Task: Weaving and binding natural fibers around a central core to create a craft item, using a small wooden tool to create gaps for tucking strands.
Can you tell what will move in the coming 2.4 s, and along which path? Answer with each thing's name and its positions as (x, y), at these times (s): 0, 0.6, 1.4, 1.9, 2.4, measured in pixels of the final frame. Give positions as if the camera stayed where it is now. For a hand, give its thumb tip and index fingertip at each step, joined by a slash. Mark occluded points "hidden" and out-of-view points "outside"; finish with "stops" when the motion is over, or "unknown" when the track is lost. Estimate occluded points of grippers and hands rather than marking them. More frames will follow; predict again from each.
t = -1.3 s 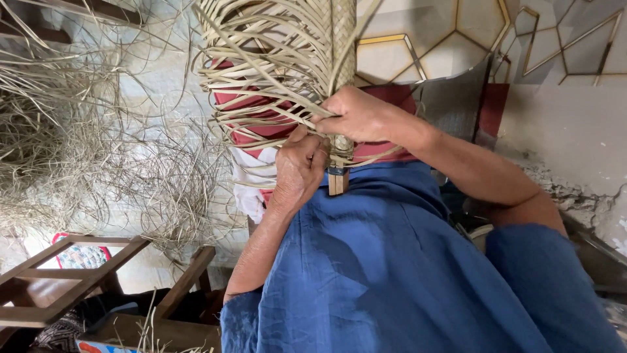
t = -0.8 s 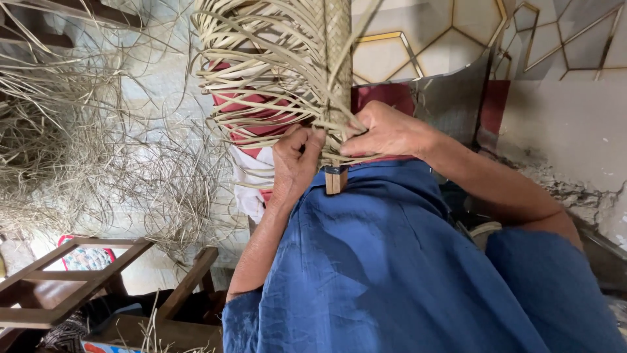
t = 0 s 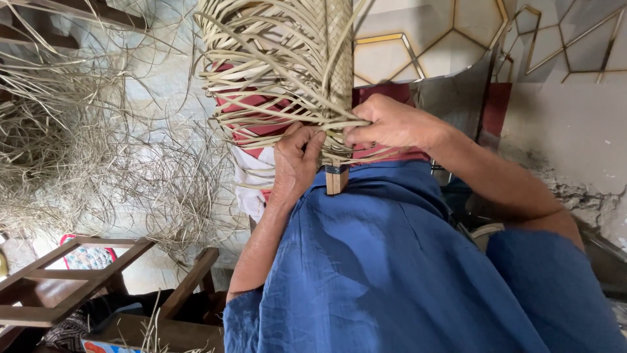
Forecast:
small bunch of pale fiber strands: (304, 95) (293, 77) (304, 88) (400, 82) (400, 111)
left hand: (324, 130)/(318, 147) (321, 132)/(309, 151) (322, 125)/(313, 144) (320, 124)/(304, 149) (315, 122)/(309, 141)
right hand: (345, 137)/(353, 142) (331, 122)/(341, 117) (335, 136)/(358, 132) (422, 48)/outside (351, 160)/(363, 158)

